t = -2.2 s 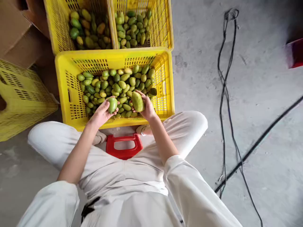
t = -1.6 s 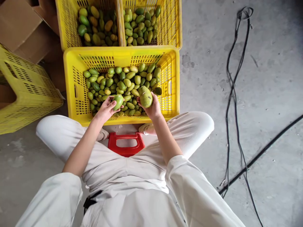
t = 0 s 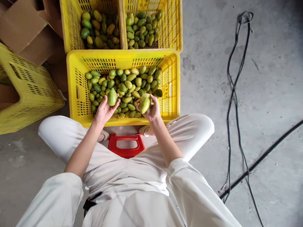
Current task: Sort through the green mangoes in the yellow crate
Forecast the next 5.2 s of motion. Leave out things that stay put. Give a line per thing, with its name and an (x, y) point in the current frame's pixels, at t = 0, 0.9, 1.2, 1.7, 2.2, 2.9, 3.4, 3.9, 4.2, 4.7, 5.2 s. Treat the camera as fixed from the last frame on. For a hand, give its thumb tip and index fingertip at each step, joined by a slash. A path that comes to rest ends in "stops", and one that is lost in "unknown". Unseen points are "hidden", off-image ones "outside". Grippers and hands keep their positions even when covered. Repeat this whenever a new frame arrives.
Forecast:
small green mango: (112, 97) (109, 103) (111, 102) (113, 99) (114, 99) (112, 99) (112, 100) (114, 102) (120, 103) (111, 103) (114, 103)
large yellow-green mango: (144, 103) (153, 95) (148, 100) (149, 102) (146, 99) (140, 98) (143, 101) (142, 103) (141, 103) (139, 97) (149, 100)
left hand: (107, 93)/(114, 93) (104, 91)/(114, 94) (107, 93)/(113, 97) (108, 92)/(114, 94) (107, 92)/(112, 95) (110, 93)/(113, 94) (107, 93)/(111, 92) (114, 95)/(115, 98) (117, 97)/(122, 98) (110, 94)/(115, 97) (109, 95)/(114, 94)
right hand: (150, 93)/(145, 96) (159, 89)/(148, 92) (154, 92)/(151, 93) (152, 94)/(147, 93) (151, 95)/(147, 90) (144, 99)/(144, 92) (146, 91)/(138, 97) (144, 93)/(139, 96) (142, 96)/(138, 97) (145, 94)/(143, 91) (155, 90)/(144, 93)

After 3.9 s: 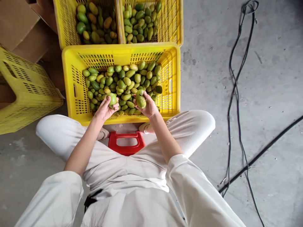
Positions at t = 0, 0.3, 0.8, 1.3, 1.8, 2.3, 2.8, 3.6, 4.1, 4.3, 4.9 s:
small green mango: (112, 100) (118, 101) (110, 101) (112, 101) (113, 101) (108, 96) (111, 98) stops
large yellow-green mango: (141, 100) (140, 100) (138, 94) (148, 97) (145, 98) (147, 97) (144, 97) (144, 96) (144, 96) (144, 96) (141, 94)
left hand: (111, 92)/(114, 95) (115, 95)/(120, 95) (108, 92)/(113, 94) (107, 93)/(112, 92) (109, 94)/(114, 93) (102, 88)/(110, 92) (105, 91)/(112, 92) stops
right hand: (142, 90)/(138, 93) (140, 92)/(136, 93) (143, 91)/(141, 87) (154, 87)/(143, 90) (151, 88)/(144, 90) (152, 87)/(142, 88) (150, 88)/(142, 87) (147, 89)/(142, 89) stops

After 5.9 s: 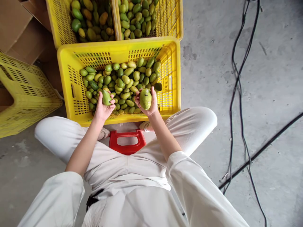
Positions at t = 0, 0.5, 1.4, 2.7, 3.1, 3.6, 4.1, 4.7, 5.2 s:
small green mango: (106, 98) (109, 100) (105, 101) (108, 102) (109, 102) (109, 102) (109, 103) (109, 103) (111, 100)
large yellow-green mango: (145, 99) (142, 98) (141, 93) (143, 93) (142, 95) (140, 95) (139, 94) (141, 91) (142, 92)
left hand: (101, 90)/(109, 92) (105, 91)/(114, 95) (102, 93)/(109, 92) (106, 93)/(111, 98) (107, 93)/(111, 98) (107, 94)/(111, 98) (107, 95)/(111, 98) (108, 96)/(112, 99) (108, 92)/(112, 95)
right hand: (151, 84)/(141, 90) (147, 85)/(139, 91) (150, 85)/(142, 89) (148, 85)/(140, 89) (148, 84)/(137, 89) (144, 86)/(135, 89) (142, 90)/(138, 88) (146, 84)/(138, 88) (148, 85)/(137, 88)

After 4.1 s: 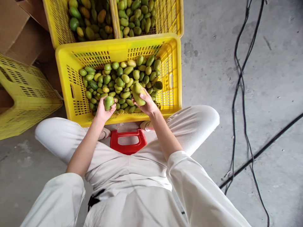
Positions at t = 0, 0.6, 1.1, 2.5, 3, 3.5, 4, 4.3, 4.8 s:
small green mango: (108, 103) (109, 103) (111, 100) (108, 98) (109, 98) (110, 98) (110, 98) (108, 96) (107, 98)
large yellow-green mango: (139, 94) (141, 90) (142, 92) (142, 91) (145, 94) (144, 90) (142, 93) (146, 97) (139, 93)
left hand: (107, 95)/(111, 98) (107, 96)/(111, 99) (107, 92)/(112, 95) (104, 91)/(108, 92) (105, 90)/(109, 93) (105, 91)/(109, 93) (104, 91)/(109, 92) (103, 91)/(110, 89) (102, 90)/(107, 93)
right hand: (141, 89)/(137, 88) (146, 83)/(137, 87) (147, 84)/(136, 88) (147, 83)/(136, 89) (151, 83)/(143, 88) (151, 84)/(143, 87) (148, 84)/(141, 87) (153, 83)/(142, 89) (144, 86)/(138, 88)

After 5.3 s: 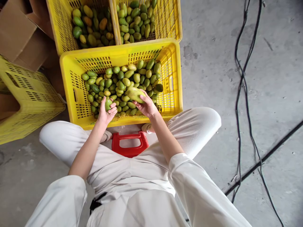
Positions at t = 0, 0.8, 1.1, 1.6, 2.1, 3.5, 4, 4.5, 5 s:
small green mango: (108, 105) (111, 104) (114, 102) (107, 106) (106, 107) (118, 103) stops
large yellow-green mango: (135, 95) (136, 99) (134, 96) (141, 101) (142, 104) (140, 97) (142, 94) (143, 95) (139, 94)
left hand: (105, 95)/(111, 101) (106, 96)/(113, 97) (109, 96)/(114, 98) (104, 95)/(109, 103) (106, 97)/(109, 102) (115, 101)/(119, 95) (116, 102)/(118, 97) stops
right hand: (139, 95)/(138, 90) (140, 91)/(131, 97) (138, 93)/(133, 90) (147, 88)/(139, 94) (150, 89)/(140, 94) (145, 92)/(137, 88) (148, 88)/(144, 86) (150, 86)/(136, 95) (143, 89)/(136, 90)

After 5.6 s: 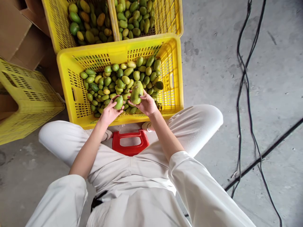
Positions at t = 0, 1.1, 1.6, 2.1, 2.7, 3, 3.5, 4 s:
right hand: (140, 94)/(138, 86) (139, 92)/(138, 91) (147, 84)/(136, 90) (142, 87)/(133, 90) (141, 88)/(133, 91) (144, 86)/(134, 88) (143, 87)/(138, 85) (142, 90)/(135, 88)

